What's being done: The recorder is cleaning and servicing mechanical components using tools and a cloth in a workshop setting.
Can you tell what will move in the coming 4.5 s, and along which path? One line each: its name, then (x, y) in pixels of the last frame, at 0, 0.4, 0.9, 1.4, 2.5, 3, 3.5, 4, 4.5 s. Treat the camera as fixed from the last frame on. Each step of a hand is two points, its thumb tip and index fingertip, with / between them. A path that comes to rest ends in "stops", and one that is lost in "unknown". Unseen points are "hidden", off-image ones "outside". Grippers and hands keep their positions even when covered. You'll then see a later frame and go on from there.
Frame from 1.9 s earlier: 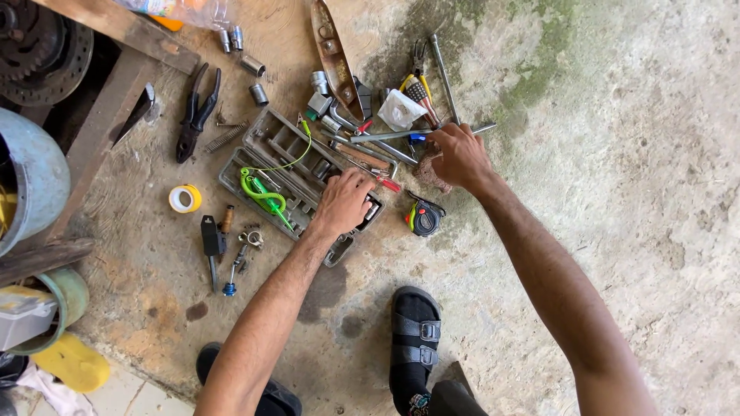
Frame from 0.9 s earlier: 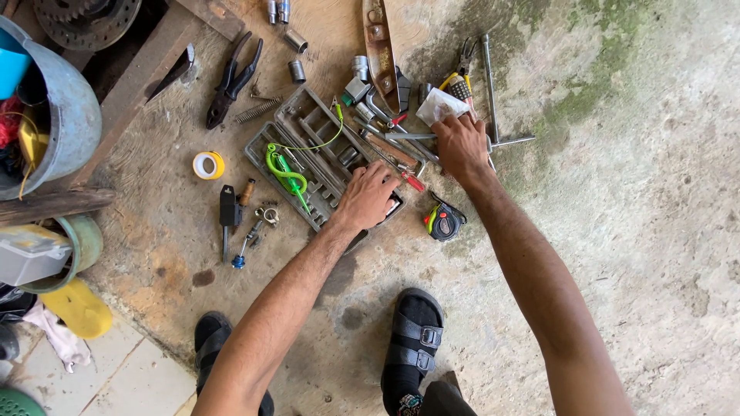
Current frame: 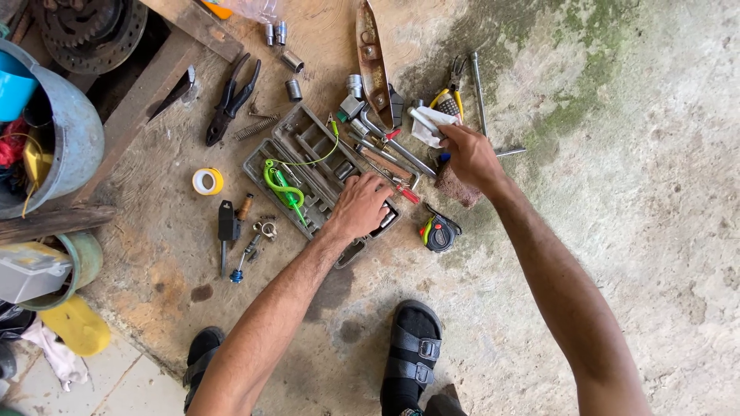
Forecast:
large silver L-shaped hex key: (437, 131) (456, 123) (466, 128) (462, 137) (382, 161) (339, 178) (292, 190) (259, 195) (251, 208)
black hex key holder with a key in it: (228, 222) (228, 222) (228, 222) (228, 222) (228, 222) (228, 222) (217, 213) (208, 221) (187, 223)
small white plastic packet: (430, 127) (430, 127) (430, 127) (429, 146) (429, 135) stops
left hand: (385, 211)/(387, 194) (398, 199)/(407, 173) (408, 160)/(416, 156) (410, 179)/(417, 158) (369, 211)/(367, 198) (293, 214)/(288, 207) (237, 226)/(217, 202) (235, 227)/(210, 203) (202, 213)/(205, 189)
right hand: (444, 137)/(436, 133) (462, 131)/(449, 130) (469, 136)/(458, 133) (469, 143)/(458, 140) (393, 179)/(394, 174) (351, 189)/(356, 192) (303, 201)/(308, 199) (273, 207)/(273, 203) (271, 228)/(268, 215)

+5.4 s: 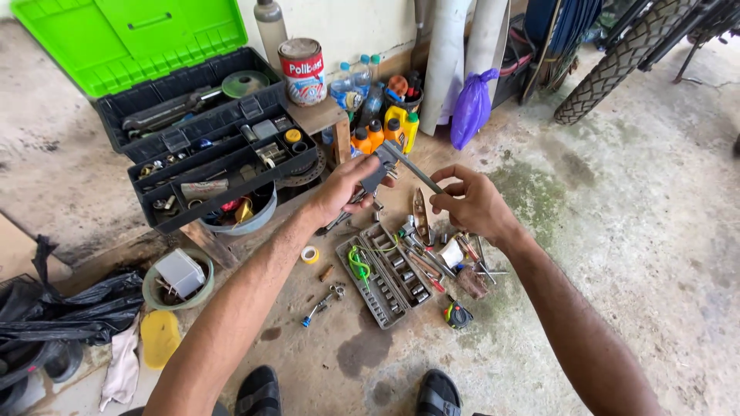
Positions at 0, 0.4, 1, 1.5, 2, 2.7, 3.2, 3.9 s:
large silver L-shaped hex key: (419, 172) (409, 117) (361, 145) (352, 148) (368, 151) (378, 148) (427, 195) (431, 262)
black hex key holder with a key in it: (376, 173) (356, 144) (296, 158) (291, 148) (301, 149) (320, 151) (392, 232) (410, 266)
left hand: (373, 159)/(387, 166) (360, 174)/(363, 150) (308, 186)/(299, 139) (293, 156)/(309, 148) (310, 151)/(322, 148) (328, 157)/(333, 155) (388, 242)/(388, 239) (408, 270)/(405, 265)
right hand: (435, 201)/(433, 182) (429, 157)/(430, 142) (395, 173)/(389, 150) (383, 172)/(381, 152) (399, 169)/(395, 151) (408, 173)/(404, 157) (444, 211)/(442, 212) (438, 281)/(445, 281)

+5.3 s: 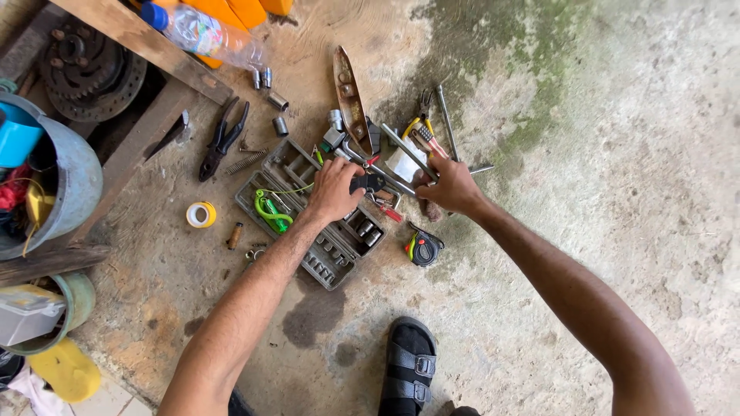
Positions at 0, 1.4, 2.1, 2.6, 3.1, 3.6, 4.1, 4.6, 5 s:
large silver L-shaped hex key: (412, 156) (211, 368) outside outside outside outside (87, 396) outside outside
black hex key holder with a key in it: (367, 183) (314, 280) stops
dirty brown rag: (428, 199) (336, 412) outside outside outside (133, 395) (110, 411) (164, 378) outside
left hand: (362, 194)/(359, 173) outside/(258, 400) outside outside outside outside outside/(104, 406) outside outside
right hand: (420, 190)/(427, 183) (305, 409)/(301, 331) outside/(24, 383) outside outside/(68, 381) outside/(42, 344) outside/(70, 401) (144, 378)/(137, 366) outside

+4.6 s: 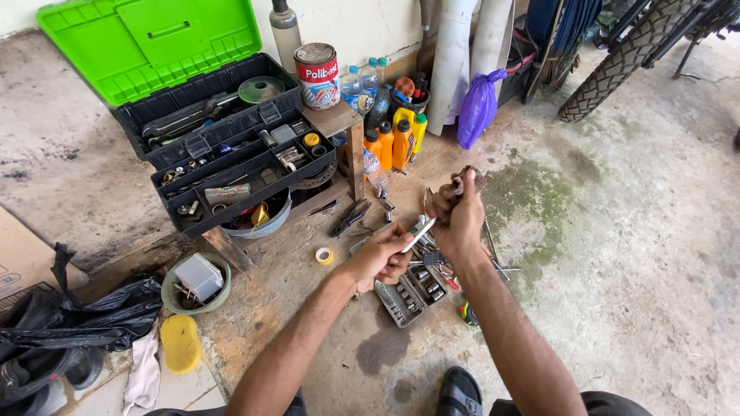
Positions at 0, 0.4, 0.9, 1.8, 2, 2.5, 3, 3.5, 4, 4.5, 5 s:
large silver L-shaped hex key: (419, 235) (413, 217) (419, 217) (374, 232) (374, 226) (390, 222) (422, 230) (413, 223) (412, 225) (408, 234) (419, 253)
dirty brown rag: (449, 196) (423, 202) (454, 191) (383, 236) (392, 227) (413, 222) (471, 192) (449, 193) (440, 202) (449, 221) (475, 248)
left hand: (410, 238)/(403, 246) (407, 226)/(404, 231) (398, 227)/(396, 237) (375, 210)/(375, 236) (357, 211)/(355, 236) (384, 228)/(372, 232) (403, 245)/(392, 259) (394, 248)/(385, 270) (397, 242)/(387, 270) (394, 245)/(383, 269) (424, 266)/(405, 284)
right hand: (468, 173)/(454, 182) (425, 187)/(417, 197) (487, 165)/(464, 167) (375, 255)/(383, 236) (397, 231)/(401, 223) (420, 227)/(419, 210) (460, 189)/(449, 199) (457, 176)/(448, 213) (446, 193)/(433, 192) (454, 197)/(442, 189) (452, 242)/(453, 247)

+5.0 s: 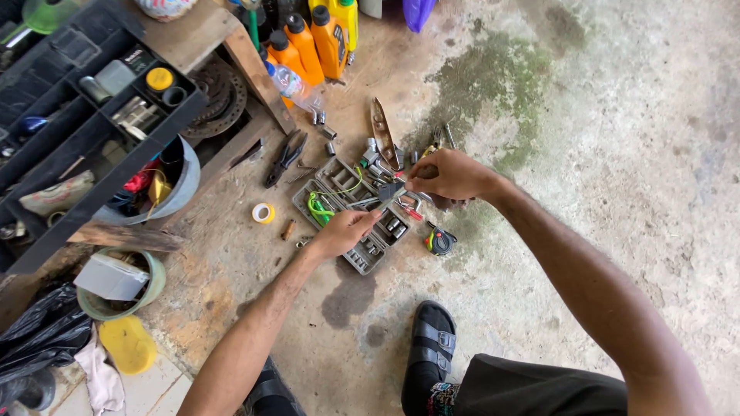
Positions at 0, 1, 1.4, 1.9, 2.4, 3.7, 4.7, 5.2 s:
large silver L-shaped hex key: (369, 201) (418, 183) (421, 170) (416, 155) (417, 141) (376, 184) (344, 205) (392, 195)
black hex key holder with a key in it: (391, 193) (380, 199) (382, 185) (369, 174) (358, 171) (361, 204) (350, 215) (361, 206)
dirty brown rag: (437, 187) (462, 186) (471, 175) (482, 153) (505, 142) (397, 171) (371, 188) (429, 177)
left hand: (378, 215)/(359, 237) (381, 213)/(377, 192) (385, 195)/(375, 174) (374, 186)/(367, 157) (364, 186)/(354, 148) (374, 224)/(348, 180) (367, 220)/(342, 186) (368, 219)/(351, 195)
right hand: (407, 184)/(411, 187) (450, 174)/(452, 180) (458, 162)/(458, 168) (463, 140)/(466, 139) (482, 127)/(483, 126) (371, 190)/(386, 174) (356, 215)/(348, 200) (415, 190)/(414, 183)

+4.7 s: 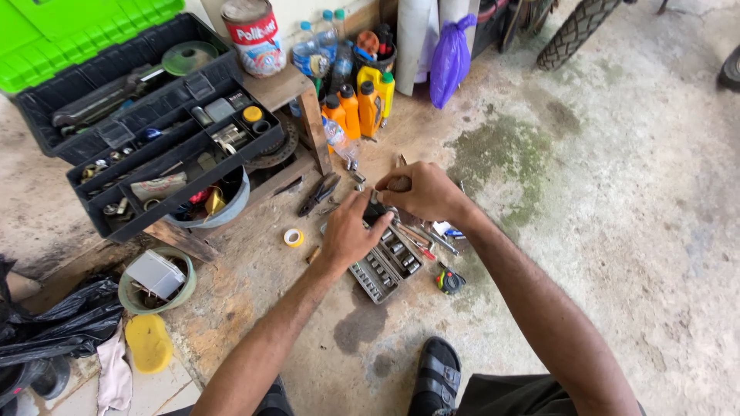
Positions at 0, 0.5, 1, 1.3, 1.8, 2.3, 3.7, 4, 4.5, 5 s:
large silver L-shaped hex key: (377, 194) (408, 210) (410, 232) (408, 233) (409, 239) (409, 244) (359, 175) (335, 189) (327, 207) (327, 212)
black hex key holder with a key in it: (376, 214) (379, 225) (385, 241) (387, 243) (390, 248) (389, 251) (380, 236) (380, 236) hidden hidden
dirty brown rag: (398, 184) (438, 197) (445, 223) (448, 234) (453, 248) (454, 250) (397, 179) (370, 211) (366, 268) (378, 239)
left hand: (390, 214)/(374, 189) (385, 232)/(373, 212) (390, 247)/(378, 228) (390, 247)/(379, 228) (390, 251)/(381, 233) (396, 254)/(381, 238) (373, 181)/(377, 180) (340, 188)/(343, 181) (325, 212)/(332, 200) (328, 213)/(326, 204)
right hand: (385, 201)/(380, 192) (427, 206)/(426, 202) (433, 246)/(430, 247) (427, 240)/(422, 237) (420, 244)/(427, 244) (423, 246)/(432, 249) (397, 158)/(399, 156) (354, 222)/(357, 196) (361, 248)/(354, 267) (381, 195)/(368, 219)

